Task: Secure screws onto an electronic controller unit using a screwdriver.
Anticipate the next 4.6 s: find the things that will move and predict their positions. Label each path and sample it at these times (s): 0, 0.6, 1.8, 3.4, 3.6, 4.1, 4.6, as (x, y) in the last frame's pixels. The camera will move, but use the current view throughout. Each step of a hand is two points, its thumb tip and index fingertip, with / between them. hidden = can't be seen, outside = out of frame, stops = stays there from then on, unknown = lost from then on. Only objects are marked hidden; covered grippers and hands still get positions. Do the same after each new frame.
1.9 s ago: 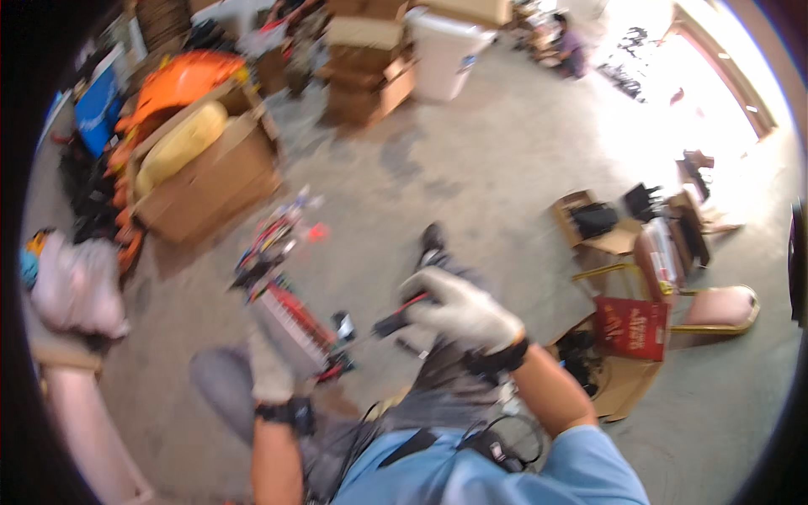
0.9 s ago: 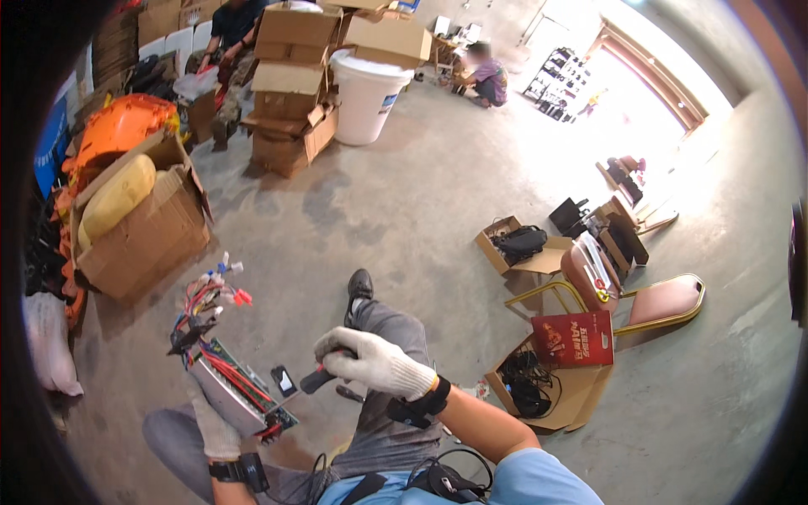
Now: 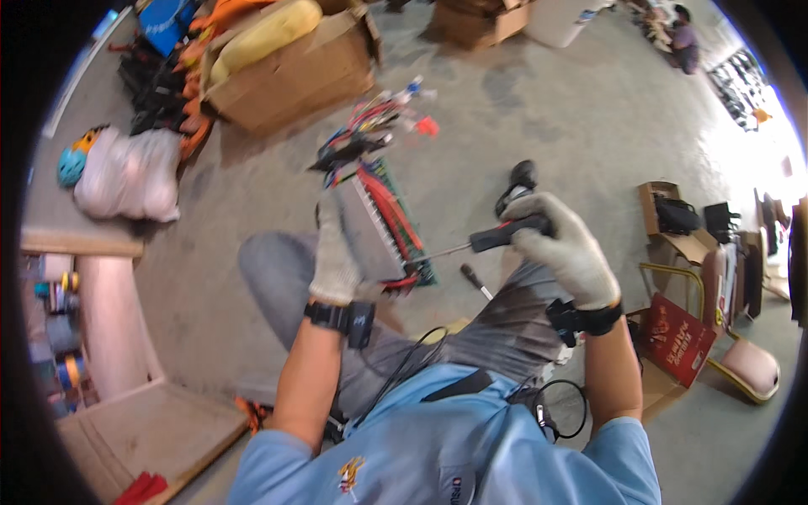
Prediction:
long screwdriver with black and red handle: (485, 240) (477, 242) (502, 200) (498, 170) (509, 190) (478, 246) (480, 227)
left hand: (322, 191)/(379, 185) (313, 197)/(367, 192) (310, 201)/(354, 195) (312, 206)/(360, 201) (314, 203)/(362, 193) (315, 201)/(363, 192) (327, 201)/(372, 196)
right hand: (522, 238)/(513, 216) (518, 239)/(509, 216) (508, 187)/(514, 191) (522, 161)/(516, 157) (548, 185)/(536, 169) (519, 244)/(511, 224) (504, 232)/(489, 238)

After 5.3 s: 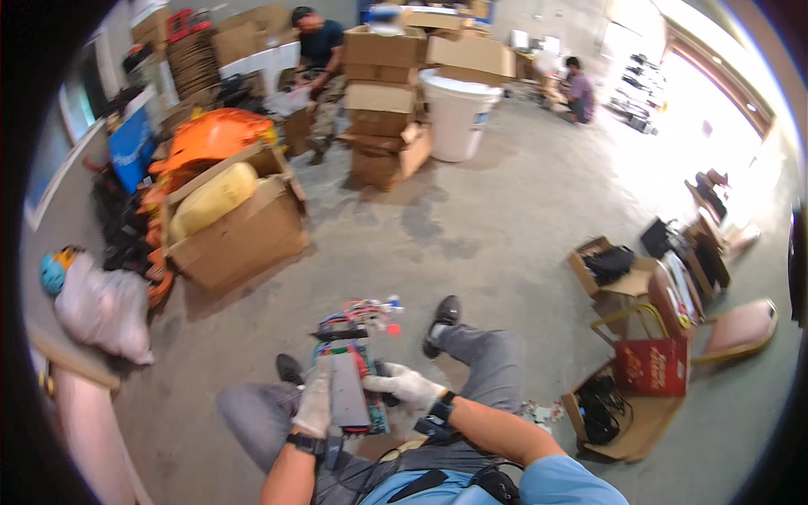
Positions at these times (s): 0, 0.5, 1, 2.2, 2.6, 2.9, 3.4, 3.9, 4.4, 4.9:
electronic controller unit with colored wires: (350, 389) (359, 382) (370, 362) (375, 390) (371, 393) (369, 396) (368, 396) (327, 363) (287, 370) (292, 376)
long screwdriver with black and red handle: (381, 371) (389, 361) (406, 347) (393, 364) (389, 370) (390, 372) (392, 373) (393, 369) (366, 403) (351, 410)
left hand: (324, 358)/(347, 357) (328, 354)/(353, 357) (329, 367)/(349, 367) (365, 372)/(361, 380) (379, 383)/(358, 386) (375, 380)/(372, 381) (374, 379)/(358, 372) (344, 359)/(308, 330) (299, 359)/(264, 336) (305, 367)/(271, 343)
right hand: (366, 377)/(360, 375) (373, 375)/(367, 367) (390, 356)/(383, 345) (381, 378)/(382, 375) (373, 383)/(376, 379) (374, 385)/(376, 381) (377, 387)/(378, 383) (381, 379)/(384, 384) (370, 412)/(364, 403) (358, 417)/(349, 410)

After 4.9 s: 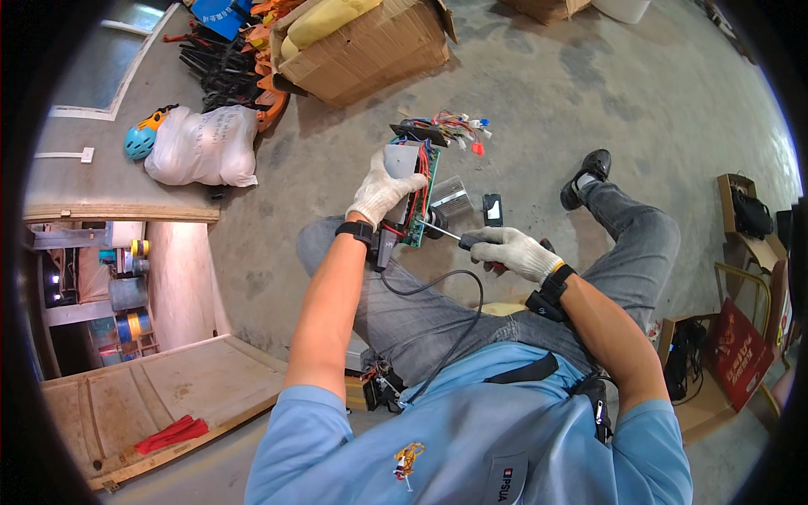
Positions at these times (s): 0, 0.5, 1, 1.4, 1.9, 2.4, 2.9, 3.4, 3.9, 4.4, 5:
electronic controller unit with colored wires: (408, 189) (411, 190) (411, 190) (413, 190) (413, 191) (416, 188) (427, 182) stops
long screwdriver with black and red handle: (468, 241) (463, 239) (465, 237) (466, 238) (465, 239) (467, 243) (471, 241) (477, 222) (475, 236) stops
left hand: (426, 180)/(389, 151) (430, 180)/(392, 153) (427, 178)/(389, 153) (427, 180)/(388, 152) (428, 182)/(389, 153) (431, 187)/(397, 151) (441, 186)/(406, 151) (435, 184)/(399, 154) stops
right hand: (475, 251)/(466, 240) (470, 248)/(462, 237) (472, 244)/(465, 234) (473, 244)/(466, 234) (474, 243)/(466, 242) (476, 243)/(469, 251) (477, 243)/(468, 240) (503, 212)/(490, 212) (493, 224)/(489, 247) (485, 231)/(482, 238) (490, 225)/(484, 236)

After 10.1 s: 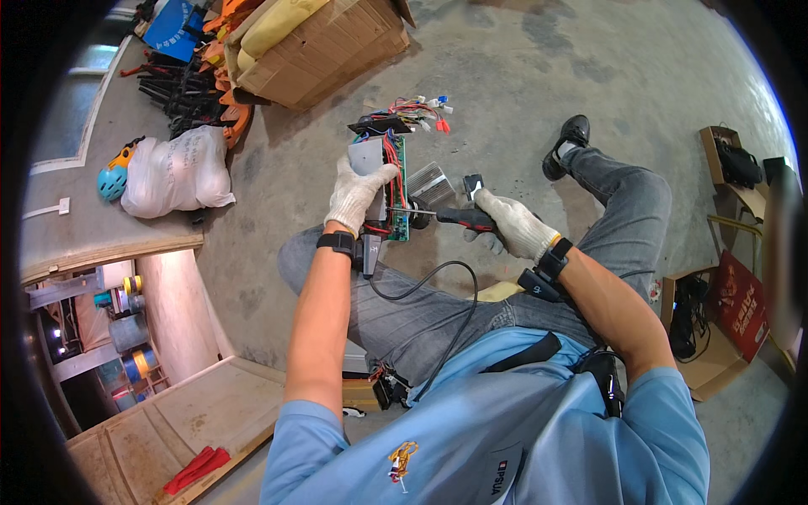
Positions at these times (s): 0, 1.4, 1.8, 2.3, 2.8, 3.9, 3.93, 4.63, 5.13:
right hand: (473, 205)/(470, 217) (477, 198)/(468, 200) (478, 208)/(474, 198) (473, 203)/(470, 182) (472, 200)/(467, 189) (478, 189)/(472, 185) (477, 192)/(470, 191) (473, 209)/(471, 202) (474, 207)/(472, 205)

